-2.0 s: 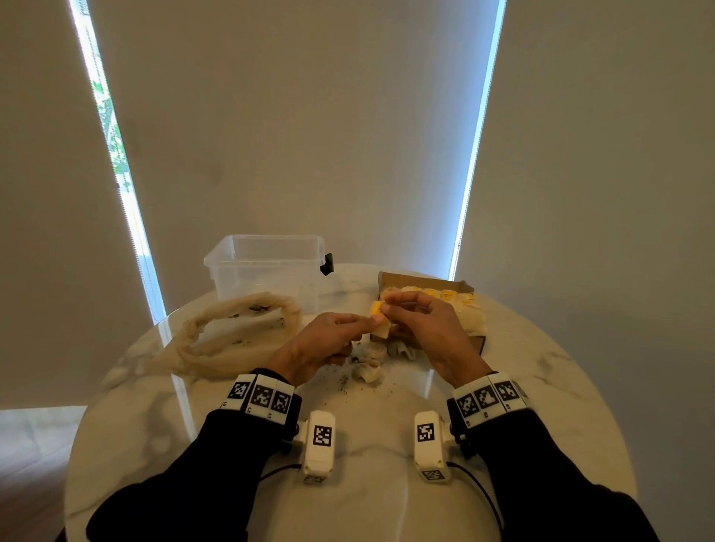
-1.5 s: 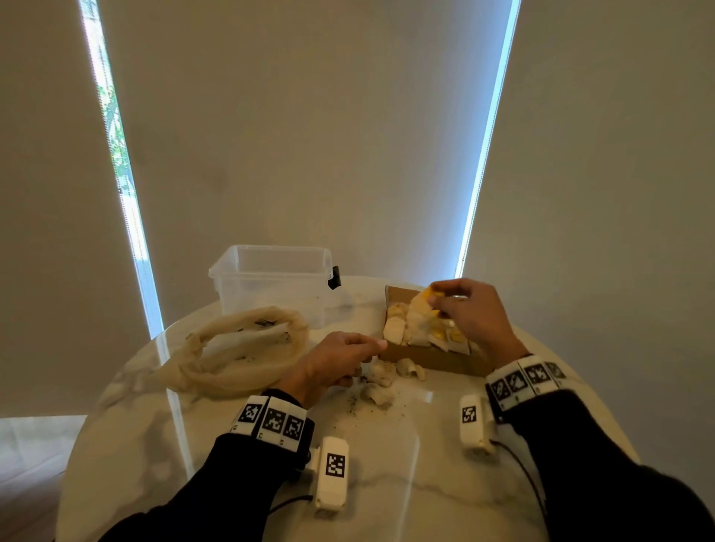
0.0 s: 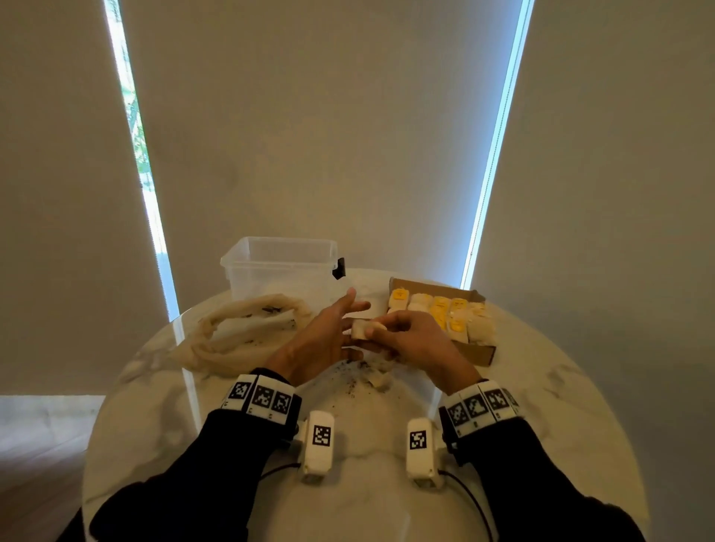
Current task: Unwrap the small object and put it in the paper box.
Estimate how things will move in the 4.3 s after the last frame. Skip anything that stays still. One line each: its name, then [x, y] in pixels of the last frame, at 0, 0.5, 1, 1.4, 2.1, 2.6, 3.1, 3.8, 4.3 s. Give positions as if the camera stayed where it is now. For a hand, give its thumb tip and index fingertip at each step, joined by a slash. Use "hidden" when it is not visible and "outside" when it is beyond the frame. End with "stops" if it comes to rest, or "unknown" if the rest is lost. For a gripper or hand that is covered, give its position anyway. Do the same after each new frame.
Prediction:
pale tea bag: [363, 330] [367, 331] [367, 337] [379, 358] stops
pale tea bag: [378, 378] [378, 378] [378, 378] [378, 378] [375, 382] [379, 338] [387, 330] [414, 286] [397, 299]
left hand: [354, 290]/[374, 307] [369, 329]/[371, 327] [369, 323]/[372, 322] [368, 315]/[376, 314] [367, 333]/[373, 323] [381, 338]/[381, 336] [383, 328]/[383, 331] [382, 342]/[384, 340] [381, 346]/[384, 346]
right hand: [368, 329]/[370, 328] [382, 324]/[383, 317] [385, 321]/[385, 312] [390, 315]/[387, 309] [388, 385]/[385, 377] [385, 325]/[384, 326] [397, 317]/[394, 322] [409, 283]/[414, 276] [389, 305]/[395, 290]

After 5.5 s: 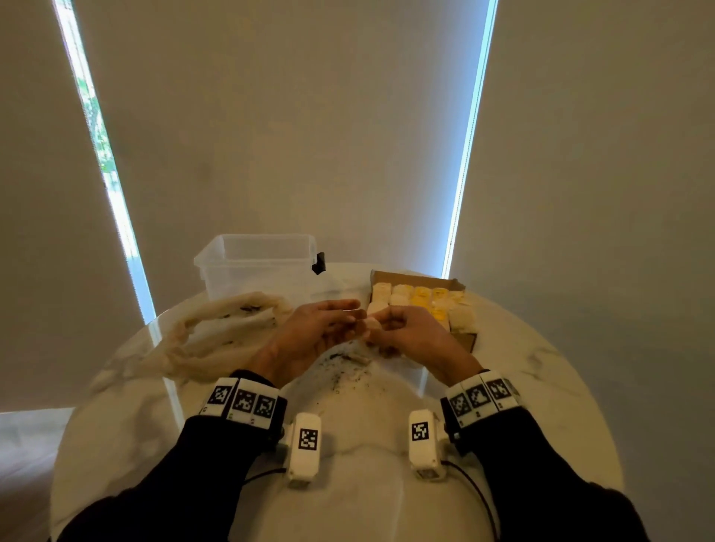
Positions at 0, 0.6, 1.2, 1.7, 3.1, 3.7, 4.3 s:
pale tea bag: [371, 325] [365, 317] [361, 346] [366, 336] [376, 285] [377, 294] [380, 292]
left hand: [350, 318]/[359, 305] [359, 325]/[361, 323] [354, 306]/[364, 316] [368, 329]/[367, 332] [352, 317]/[356, 319] [349, 318]/[352, 319] [361, 341]/[365, 355]
right hand: [364, 336]/[367, 323] [384, 309]/[382, 311] [374, 321]/[374, 334] [378, 306]/[376, 307] [380, 282]/[381, 273] [381, 287]/[384, 289] [374, 335]/[378, 337]

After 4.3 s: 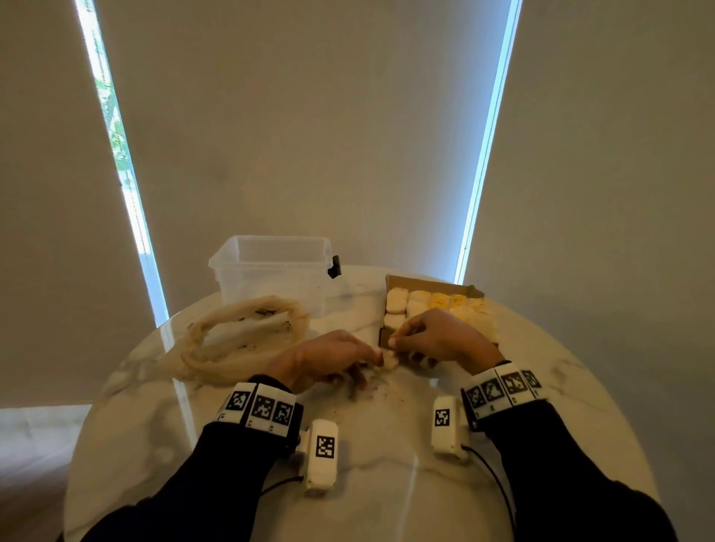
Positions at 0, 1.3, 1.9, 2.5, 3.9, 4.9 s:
tea bag with yellow tag: [389, 359] [378, 336] [377, 331] [379, 334] [395, 306] [395, 306]
pale tea bag: [413, 356] [413, 356] [413, 356] [413, 356] [413, 356] [372, 328]
left hand: [379, 350]/[382, 363] [379, 340]/[378, 335] [381, 335]/[375, 325] [379, 335]/[376, 334] [365, 326]/[367, 328] [369, 322]/[369, 325]
right hand: [391, 343]/[394, 345] [386, 330]/[383, 326] [387, 326]/[387, 314] [388, 329]/[385, 319] [400, 327]/[403, 326] [390, 316]/[386, 303]

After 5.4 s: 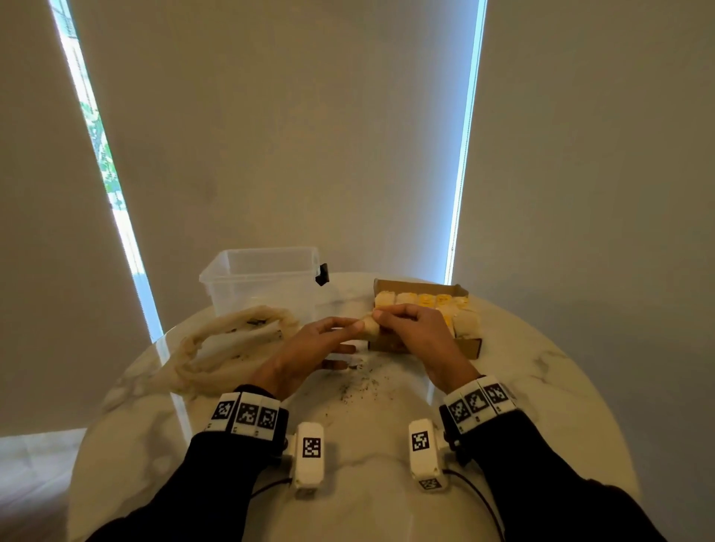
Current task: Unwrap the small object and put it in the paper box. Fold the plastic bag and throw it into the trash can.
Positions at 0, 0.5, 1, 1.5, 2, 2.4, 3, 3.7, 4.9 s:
translucent beige plastic bag: [227, 350] [227, 350] [227, 350] [227, 350] [227, 350] [227, 350] [234, 352] [314, 337] [310, 321]
pale tea bag: [370, 327] [363, 337] [403, 282] [380, 304] [379, 305] [384, 299] stops
left hand: [361, 320]/[362, 320] [360, 336]/[360, 336] [349, 325]/[352, 329] [346, 324]/[350, 327] [346, 325]/[349, 328] [339, 311]/[342, 311] [201, 355]/[187, 348] [276, 328]/[275, 311] [271, 319]/[275, 311]
right hand: [377, 311]/[375, 310] [370, 325]/[373, 312] [405, 283]/[407, 268] [381, 321]/[379, 309] [378, 318]/[380, 329] [408, 298]/[404, 291] [279, 332]/[292, 313] [347, 323]/[351, 320] [347, 319]/[342, 318]

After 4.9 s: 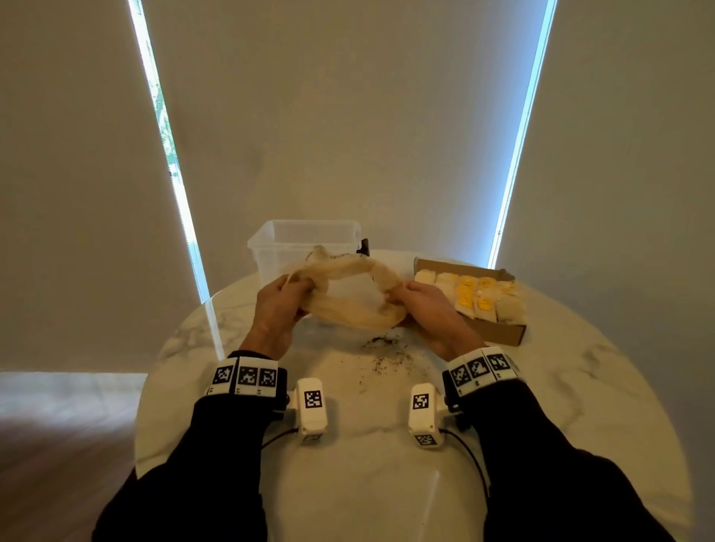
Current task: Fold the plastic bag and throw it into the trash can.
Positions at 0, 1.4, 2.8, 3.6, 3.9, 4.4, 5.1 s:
translucent beige plastic bag: [350, 292] [345, 286] [353, 302] [340, 303] [348, 301] [351, 301] [354, 298]
pale tea bag: hidden hidden [350, 315] [342, 296] [393, 273] [447, 289] [448, 285]
left hand: [312, 287]/[316, 280] [304, 274]/[298, 269] [328, 328]/[322, 268] [323, 328]/[319, 275] [320, 327]/[314, 275] [320, 322]/[316, 274] [322, 313]/[323, 274]
right hand: [386, 293]/[381, 292] [401, 296]/[397, 285] [385, 326]/[378, 271] [354, 286]/[354, 291] [388, 250]/[401, 259] [444, 284]/[446, 275] [392, 280]/[405, 274]

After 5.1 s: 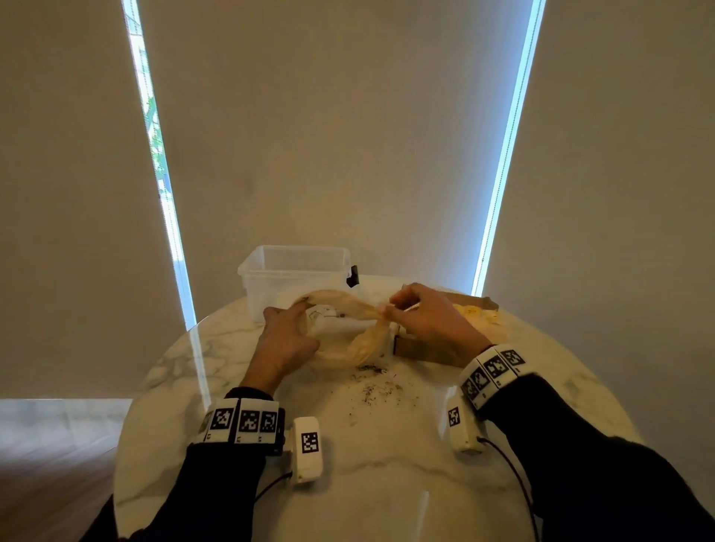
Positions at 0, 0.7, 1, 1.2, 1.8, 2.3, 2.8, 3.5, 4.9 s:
translucent beige plastic bag: [345, 329] [326, 321] [327, 318] [328, 327] [340, 335] [327, 333] [317, 321] [328, 320] [330, 243]
left hand: [312, 342]/[314, 302] [298, 297]/[294, 298] [299, 304]/[308, 290] [307, 294]/[302, 285] [295, 307]/[297, 306] [293, 302]/[308, 304] [246, 303]/[274, 289] [339, 300]/[338, 279] [273, 238]/[257, 228]
right hand: [381, 309]/[393, 303] [357, 315]/[351, 306] [355, 316]/[365, 308] [362, 323]/[367, 327] [380, 324]/[387, 311] [355, 333]/[358, 341] [376, 317]/[364, 301] [344, 330]/[347, 291] [356, 304]/[355, 302]

